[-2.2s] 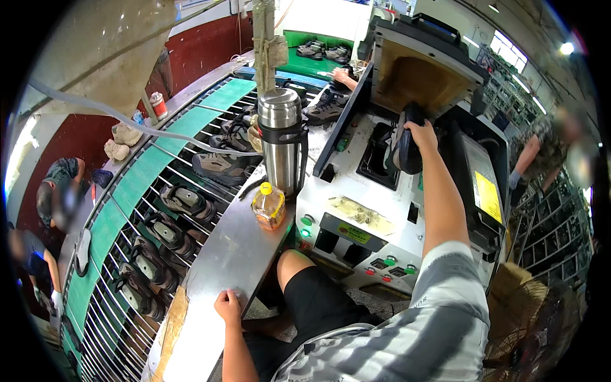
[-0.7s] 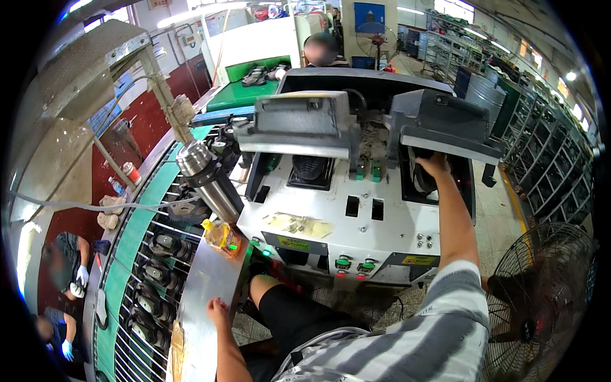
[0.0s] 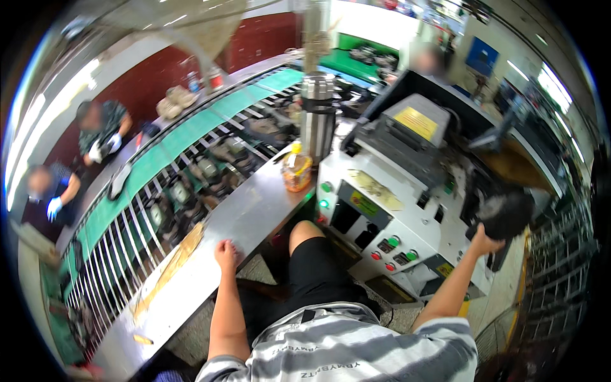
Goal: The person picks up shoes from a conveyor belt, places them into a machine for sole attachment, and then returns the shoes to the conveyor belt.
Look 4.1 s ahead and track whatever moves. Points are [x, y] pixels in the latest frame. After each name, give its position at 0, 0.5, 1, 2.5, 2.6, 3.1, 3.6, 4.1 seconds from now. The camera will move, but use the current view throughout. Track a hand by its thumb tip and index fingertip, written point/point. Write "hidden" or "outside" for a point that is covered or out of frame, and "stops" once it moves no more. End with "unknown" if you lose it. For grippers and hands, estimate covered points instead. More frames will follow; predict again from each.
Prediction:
brown and black hiking shoe: [501, 212] [396, 203] [157, 293] [147, 224] [148, 224] [149, 223] [151, 224] [158, 222]
left hand: [228, 240]/[230, 240] [297, 285]/[292, 249] [170, 307]/[159, 302] [165, 243]/[147, 242] [166, 243]/[147, 243] [167, 242]/[148, 241] [168, 242]/[148, 239] [174, 258]/[162, 258]
right hand: [485, 223]/[504, 239] [396, 234]/[385, 207] [243, 267]/[228, 249] [286, 234]/[298, 227] stops

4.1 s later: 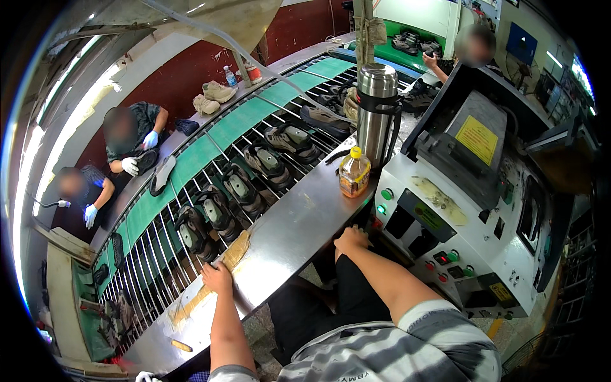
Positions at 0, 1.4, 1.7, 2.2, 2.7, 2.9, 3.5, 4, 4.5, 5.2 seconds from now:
brown and black hiking shoe: hidden hidden [472, 137] [472, 137] [472, 147] [471, 141] [480, 173] [221, 281] [188, 298] [179, 238]
left hand: [218, 263]/[205, 263] [222, 274]/[213, 271] [222, 277]/[213, 273] [222, 274]/[214, 270] [225, 275]/[215, 271] [225, 276]/[215, 273] [295, 275]/[278, 264] [230, 304]/[235, 278] [213, 304]/[198, 309] [201, 249]/[181, 257]
right hand: [341, 240]/[349, 234] [364, 232]/[371, 226] [362, 231]/[368, 225] [361, 228]/[362, 221] [458, 130]/[485, 125] [461, 134]/[488, 131] [459, 194]/[474, 183] [276, 291]/[266, 273] [381, 185]/[379, 182] [423, 193]/[423, 193]

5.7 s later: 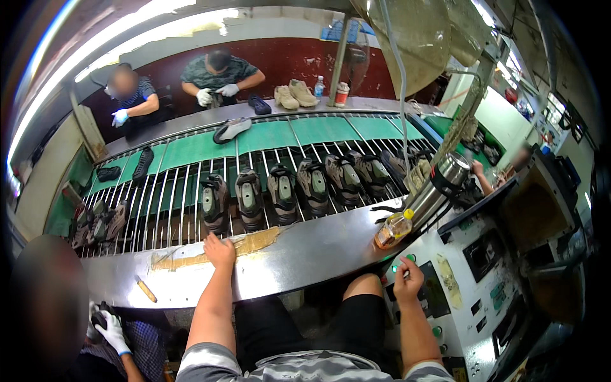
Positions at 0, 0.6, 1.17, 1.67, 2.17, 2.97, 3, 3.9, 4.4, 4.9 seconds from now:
brown and black hiking shoe: [216, 98] [216, 98] [216, 98] [216, 98] [216, 98] [216, 98] [216, 98] [175, 203] [224, 311] [401, 338]
left hand: [228, 240]/[210, 233] [232, 257]/[218, 250] [229, 258]/[216, 252] [229, 258]/[216, 252] [231, 258]/[219, 253] [207, 233]/[196, 231] [199, 227]/[189, 226] [163, 229]/[171, 223] [211, 334]/[244, 312] [355, 344]/[368, 322]

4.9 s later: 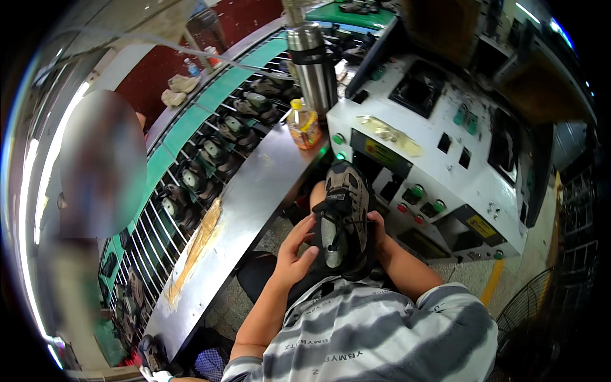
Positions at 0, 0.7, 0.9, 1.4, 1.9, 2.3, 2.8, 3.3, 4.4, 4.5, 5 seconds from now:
brown and black hiking shoe: [343, 220] [369, 225] [366, 226] [356, 227] [361, 231] [469, 204] [520, 138] [515, 138] hidden hidden hidden
left hand: [316, 249]/[312, 220] [326, 241]/[320, 239] [323, 235]/[316, 236] [330, 218]/[318, 217] [318, 218]/[313, 219] [371, 223]/[364, 222] [372, 215]/[366, 215] [381, 216]/[377, 216] [210, 260]/[213, 266] [207, 275]/[211, 281] [207, 279]/[211, 285]
right hand: [369, 214]/[338, 213] [371, 219]/[342, 222] [368, 220]/[343, 224] [355, 225]/[339, 235] [375, 223]/[345, 225] [483, 221]/[466, 205] [521, 123]/[531, 122] [511, 179]/[519, 176] [333, 127]/[330, 114] [333, 124]/[330, 114] [331, 103]/[338, 89]

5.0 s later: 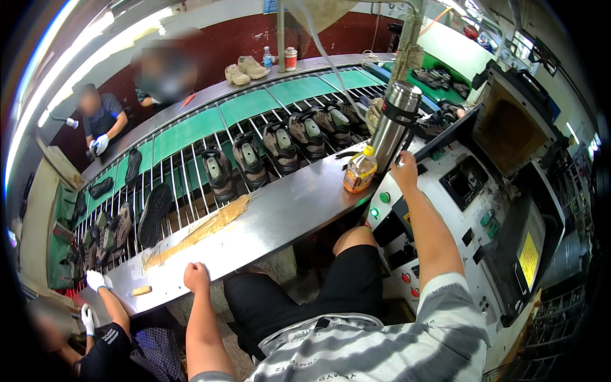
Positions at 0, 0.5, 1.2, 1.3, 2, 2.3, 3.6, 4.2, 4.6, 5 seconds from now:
brown and black hiking shoe: [154, 215] [154, 215] [154, 215] [154, 215] [154, 215] [154, 215] [154, 215] [154, 215] [154, 215] [173, 199]
steel thermos with black strap: [393, 126] [394, 121] [401, 120] [399, 120] [401, 116] [400, 115] [402, 122] stops
plastic tea bottle with yellow cap: [360, 171] [360, 171] [360, 171] [360, 171] [360, 171] [360, 171] [360, 171] [364, 161] [372, 161] [372, 161]
grey hanging cable: [325, 55] [325, 55] [314, 40] [314, 43] [371, 18] [360, 14] [358, 27] stops
left hand: [196, 264]/[197, 271] [194, 265]/[195, 273] [351, 101]/[336, 93] [362, 90]/[351, 93] [402, 51]/[406, 62] [397, 50]/[401, 59] [360, 149]/[354, 126] [360, 183]/[345, 162] [215, 210]/[202, 200] [177, 214]/[171, 190]
right hand: [391, 163]/[401, 153] [384, 138]/[410, 132] [385, 138]/[407, 135] [384, 139]/[405, 136] [384, 138]/[401, 136] [385, 137]/[402, 135] [390, 156]/[406, 149] [329, 231]/[333, 224] [264, 235]/[266, 234] [269, 234]/[274, 234]

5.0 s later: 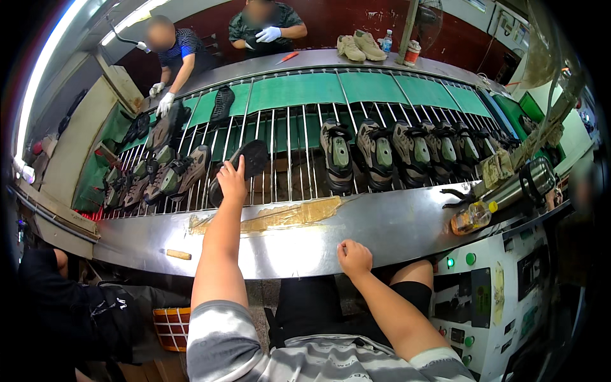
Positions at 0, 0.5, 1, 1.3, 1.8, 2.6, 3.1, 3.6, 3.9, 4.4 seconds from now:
brown and black hiking shoe: hidden hidden hidden [531, 350] [531, 350] [530, 344] [536, 352] [520, 347] [427, 273] [282, 208]
brown and black hiking shoe: [241, 170] [239, 211] [464, 248] [522, 287] [533, 263] [531, 261] [531, 261] hidden hidden hidden
left hand: [240, 185]/[240, 157] [211, 215]/[228, 208] [390, 226]/[387, 223] [369, 227]/[366, 229] [360, 233]/[358, 233] [456, 244]/[456, 240] [359, 255]/[364, 252] [403, 313]/[409, 302] [391, 329]/[396, 293] [286, 229]/[262, 209]
right hand: [341, 246]/[346, 247] [334, 248]/[337, 246] [468, 259]/[453, 231] [526, 301]/[524, 289] [544, 248]/[547, 257] [535, 337]/[546, 336] [535, 349]/[541, 358] [503, 358]/[509, 359] [436, 297]/[427, 279] [347, 290]/[343, 282]

